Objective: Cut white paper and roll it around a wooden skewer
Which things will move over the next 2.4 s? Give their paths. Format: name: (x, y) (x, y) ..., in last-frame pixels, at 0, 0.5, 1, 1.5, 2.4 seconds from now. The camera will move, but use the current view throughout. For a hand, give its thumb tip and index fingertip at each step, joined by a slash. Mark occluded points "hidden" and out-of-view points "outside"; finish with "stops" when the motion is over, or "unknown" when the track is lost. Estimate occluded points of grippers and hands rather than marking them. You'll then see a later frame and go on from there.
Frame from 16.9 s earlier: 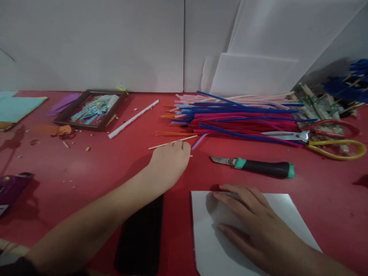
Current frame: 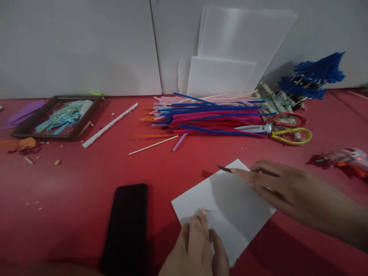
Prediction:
white paper sheet: (224, 209) (224, 209) (225, 210) (219, 219) (211, 212)
left hand: (204, 244)/(212, 234) (207, 238)/(208, 221) (207, 224)/(203, 229) (200, 214)/(199, 218) (188, 209)/(201, 206)

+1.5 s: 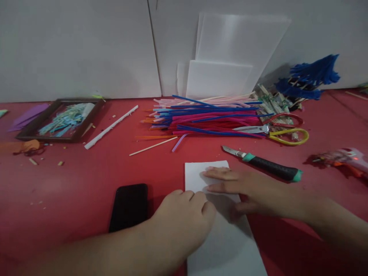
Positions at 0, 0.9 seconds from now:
white paper sheet: (219, 219) (210, 211)
left hand: (199, 213)/(198, 217) (188, 208)/(201, 205)
right hand: (231, 208)/(203, 192) (213, 203)/(207, 208)

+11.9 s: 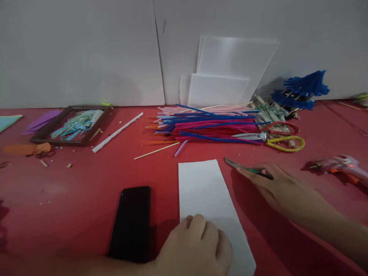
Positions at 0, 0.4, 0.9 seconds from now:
white paper sheet: (209, 213) (208, 212) (201, 214)
black and green utility knife: (260, 173) (266, 181) (266, 181)
left hand: (212, 237)/(218, 236) (197, 224)/(202, 231) (180, 206)/(195, 207)
right hand: (262, 178)/(238, 168) (230, 226)/(215, 199) (227, 203)/(206, 186)

